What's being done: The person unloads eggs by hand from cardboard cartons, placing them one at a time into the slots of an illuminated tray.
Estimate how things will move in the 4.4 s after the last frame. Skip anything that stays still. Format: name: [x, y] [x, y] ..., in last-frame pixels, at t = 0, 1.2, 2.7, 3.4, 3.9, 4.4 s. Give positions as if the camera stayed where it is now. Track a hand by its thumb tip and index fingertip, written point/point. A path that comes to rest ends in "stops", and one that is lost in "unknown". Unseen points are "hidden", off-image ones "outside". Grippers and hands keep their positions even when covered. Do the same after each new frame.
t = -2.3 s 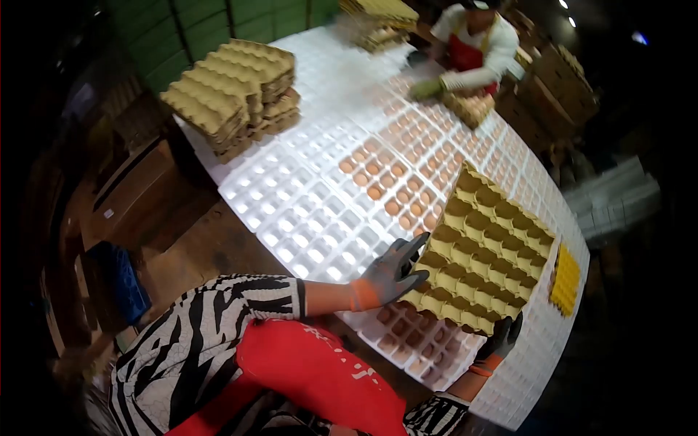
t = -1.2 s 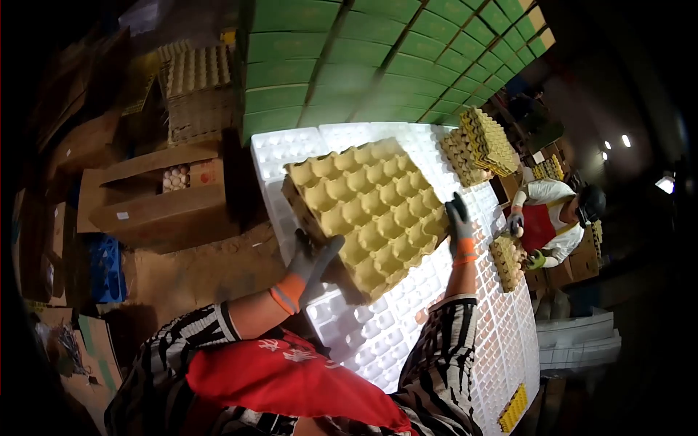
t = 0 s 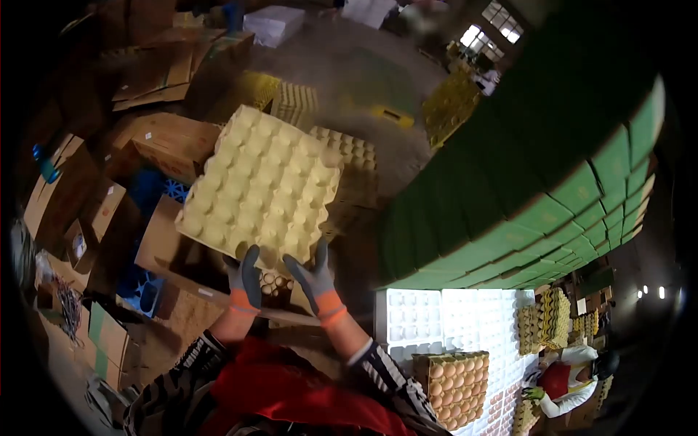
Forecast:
empty cardboard egg tray: [262, 185] [344, 142] [341, 146] [395, 194] hidden hidden
brown egg: hidden hidden hidden hidden [442, 435] outside
left hand: [252, 253]/[244, 236] [309, 160]/[307, 158] [304, 183]/[302, 177] [382, 350]/[392, 343] [426, 416]/[437, 419] [470, 406]/[467, 405]
right hand: [284, 260]/[310, 228] [393, 179]/[400, 167] [340, 178]/[349, 162] [387, 401]/[408, 384] outside outside

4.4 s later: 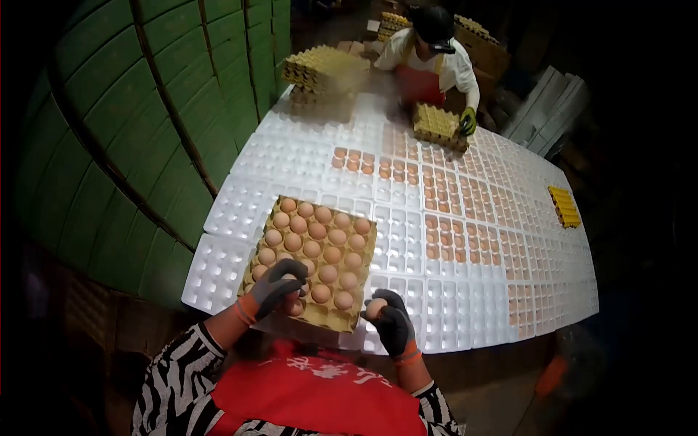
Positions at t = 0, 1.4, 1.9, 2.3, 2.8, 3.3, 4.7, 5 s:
brown egg: [376, 308] [469, 293] [475, 271] stops
brown egg: [290, 282] [430, 289] [460, 271] stops
brown egg: hidden hidden hidden hidden hidden [354, 239] [488, 300] [482, 286]
left hand: [299, 284]/[306, 278] [430, 298]/[432, 278] [462, 271]/[461, 256] [447, 267]/[449, 248] [332, 268]/[341, 253] [337, 245]/[344, 234] [454, 291]/[455, 269] [465, 294]/[461, 281]
right hand: [386, 308]/[376, 295] [470, 295]/[471, 292] [494, 266]/[490, 259] [502, 264]/[503, 252] [354, 275]/[354, 251] [356, 245]/[361, 229] [491, 303]/[492, 296] [482, 292]/[488, 281]

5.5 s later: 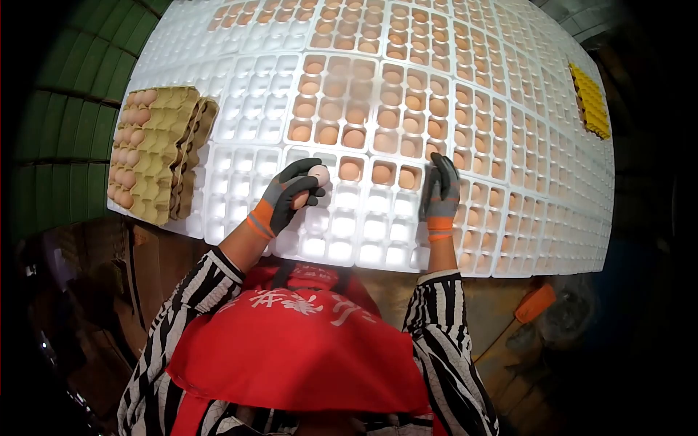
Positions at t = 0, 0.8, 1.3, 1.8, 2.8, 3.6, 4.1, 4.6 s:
yellow plastic egg tray: [590, 100] [590, 100] [590, 100] [590, 100] [584, 77] [439, 53] stops
pale egg: [318, 174] [393, 204] [562, 143] [600, 128] [596, 103] hidden hidden hidden
brown egg: [300, 199] [312, 181] [319, 171] stops
left hand: [314, 177]/[321, 164] [327, 169]/[339, 154] [421, 195]/[431, 172] [485, 211]/[491, 181] [494, 207]/[498, 180] [364, 285]/[357, 266] [238, 287]/[221, 273] [124, 238]/[110, 220]
right hand: [435, 171]/[435, 157] [394, 206]/[397, 190] [542, 209]/[543, 202] [605, 132]/[608, 131] [595, 108]/[592, 102] [453, 126]/[455, 105] [242, 200]/[233, 182] [132, 207]/[122, 192]

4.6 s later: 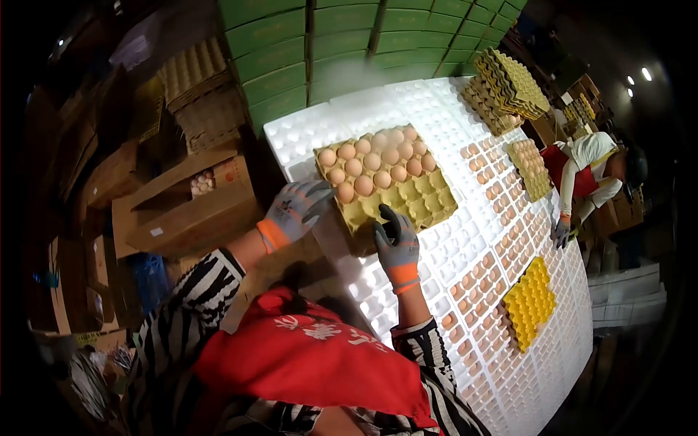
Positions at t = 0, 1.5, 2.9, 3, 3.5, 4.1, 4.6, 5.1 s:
brown egg: hidden [359, 134] [444, 346] stops
brown egg: hidden [338, 141] [437, 335] [433, 332] stops
brown egg: hidden [399, 176] [449, 358] stops
brown egg: hidden hidden hidden hidden hidden [440, 175] [452, 159] [449, 185]
brown egg: hidden hidden hidden hidden hidden [379, 130] [393, 143] [404, 152]
left hand: [320, 216]/[334, 193] [348, 149]/[372, 136] [447, 337]/[463, 326] [436, 324]/[451, 315] [428, 264]/[454, 258] [376, 135]/[383, 131] [392, 142]/[403, 134] [404, 146]/[405, 145]
right hand: [377, 228]/[384, 209] [399, 177]/[415, 164] [477, 379]/[479, 372] [479, 379]/[484, 373] [474, 321]/[484, 311] [451, 168]/[451, 161] [446, 157]/[451, 145] [447, 194]/[464, 189]

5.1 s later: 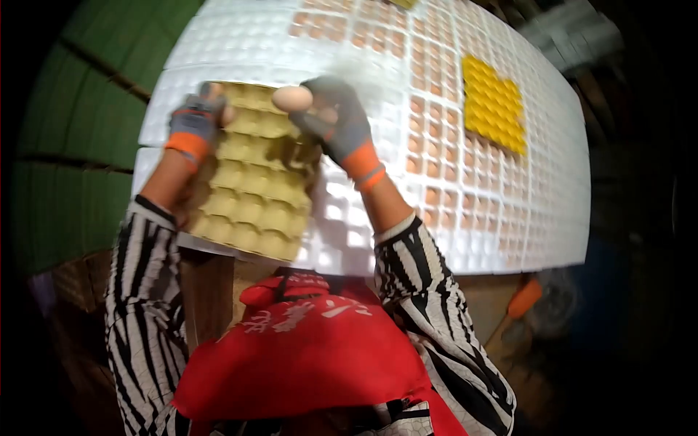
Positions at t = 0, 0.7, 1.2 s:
brown egg: [292, 99] [462, 242] [458, 241]
brown egg: [224, 113] [453, 246] [452, 245]
left hand: [217, 109]/[217, 105] [448, 254]/[447, 241] [417, 247]/[430, 230]
right hand: [294, 121]/[310, 90] [462, 254]/[474, 241] [487, 237]/[488, 226]

